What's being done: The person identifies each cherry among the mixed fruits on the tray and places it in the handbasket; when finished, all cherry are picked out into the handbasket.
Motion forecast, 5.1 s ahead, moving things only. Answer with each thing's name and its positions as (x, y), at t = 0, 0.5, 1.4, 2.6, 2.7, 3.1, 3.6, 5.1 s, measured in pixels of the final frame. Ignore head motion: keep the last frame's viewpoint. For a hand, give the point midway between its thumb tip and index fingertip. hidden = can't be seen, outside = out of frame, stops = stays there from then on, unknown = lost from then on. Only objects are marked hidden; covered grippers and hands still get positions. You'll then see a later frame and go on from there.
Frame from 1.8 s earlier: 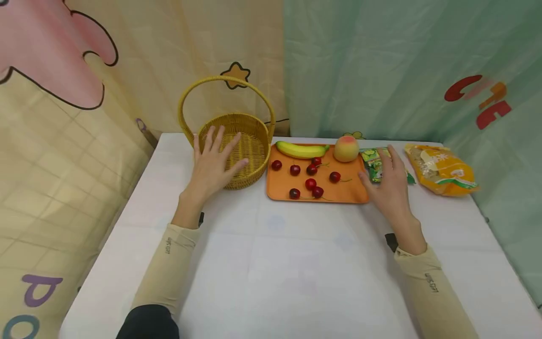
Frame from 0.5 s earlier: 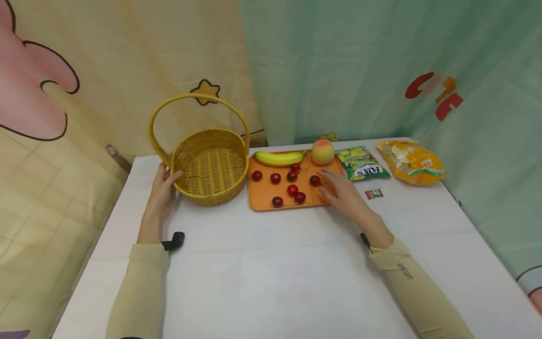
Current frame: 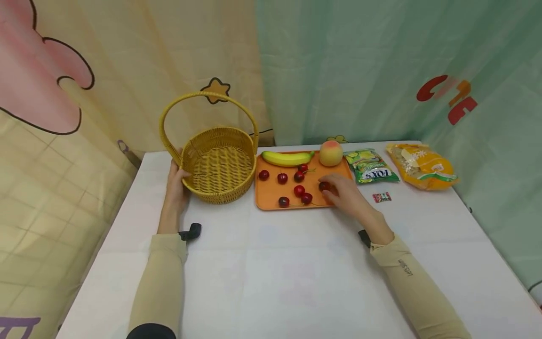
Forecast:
red cherry: (324, 186) (327, 182) (241, 154) (219, 191) stops
red cherry: (299, 176) (299, 176) hidden (298, 178) (297, 178) (297, 178) (279, 157) (207, 181)
right hand: (320, 187) (320, 182) (234, 155) (294, 175) (293, 177) (293, 176) (273, 155) (283, 163)

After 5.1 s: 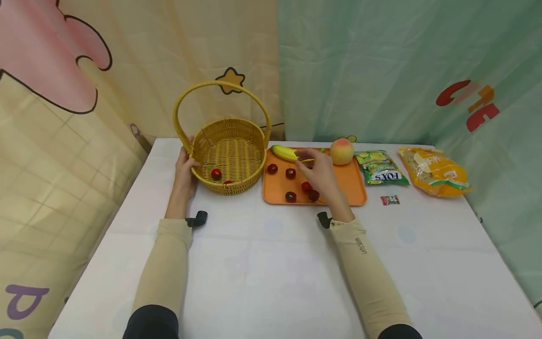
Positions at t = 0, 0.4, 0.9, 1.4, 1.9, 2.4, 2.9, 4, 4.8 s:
red cherry: (290, 173) (286, 177) (286, 179) (269, 152) (226, 170) stops
red cherry: (272, 169) (272, 169) (272, 169) (272, 169) (272, 169) (272, 169) (273, 168) (278, 166) (253, 162)
right hand: (293, 158) (281, 178) (277, 180) (262, 152) (247, 151) (267, 157) (267, 168) (274, 164) (248, 161)

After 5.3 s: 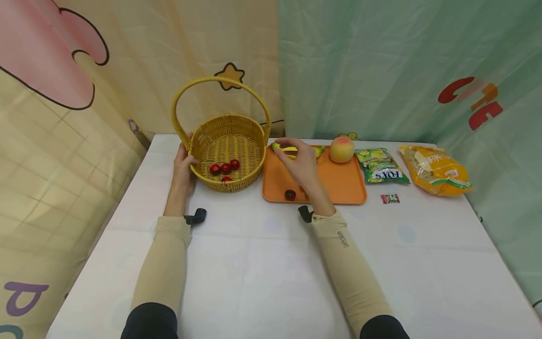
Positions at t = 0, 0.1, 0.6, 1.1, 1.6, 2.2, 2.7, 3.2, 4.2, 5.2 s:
red cherry: (312, 163) (312, 163) (312, 163) (311, 163) (303, 174) (292, 177) (284, 169) (258, 147) (224, 174) (224, 174)
right hand: (274, 145) (282, 143) (305, 142) (311, 154) (301, 168) (288, 178) (279, 169) (253, 146) (294, 157) (279, 197)

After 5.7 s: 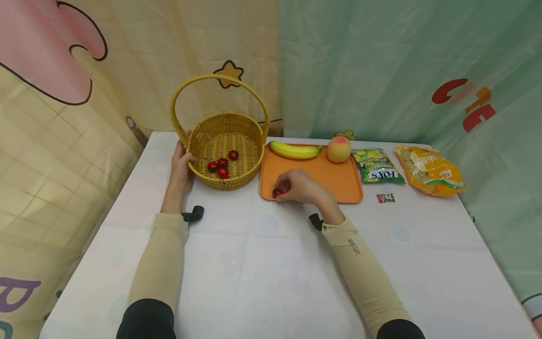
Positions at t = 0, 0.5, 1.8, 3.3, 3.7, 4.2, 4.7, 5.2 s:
red cherry: (278, 192) (277, 180) (223, 155) stops
red cherry: (303, 184) (303, 184) (303, 184) (301, 181) (297, 179) (282, 153) (252, 144) (234, 162)
right hand: (274, 195) (273, 182) (270, 149) (297, 183) (293, 180) (278, 154) (250, 143) (283, 161)

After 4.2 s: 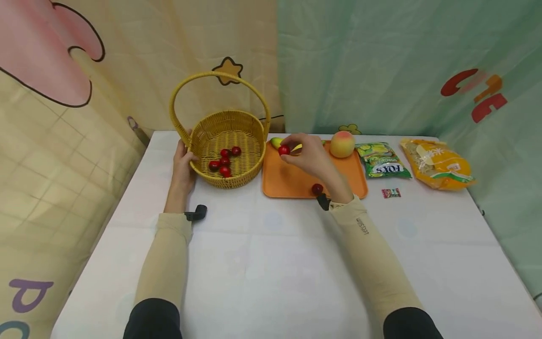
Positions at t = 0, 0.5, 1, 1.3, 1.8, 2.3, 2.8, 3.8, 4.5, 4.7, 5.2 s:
red cherry: (284, 150) (253, 142) (235, 160) stops
red cherry: (317, 189) (317, 189) (317, 189) (317, 189) (317, 189) (313, 191) (303, 190) (289, 180) (252, 139) (246, 151) (235, 168)
right hand: (279, 151) (251, 141) (284, 158) (301, 165) (310, 177) (310, 189) (299, 192) (285, 182) (246, 139) (246, 139) (282, 154)

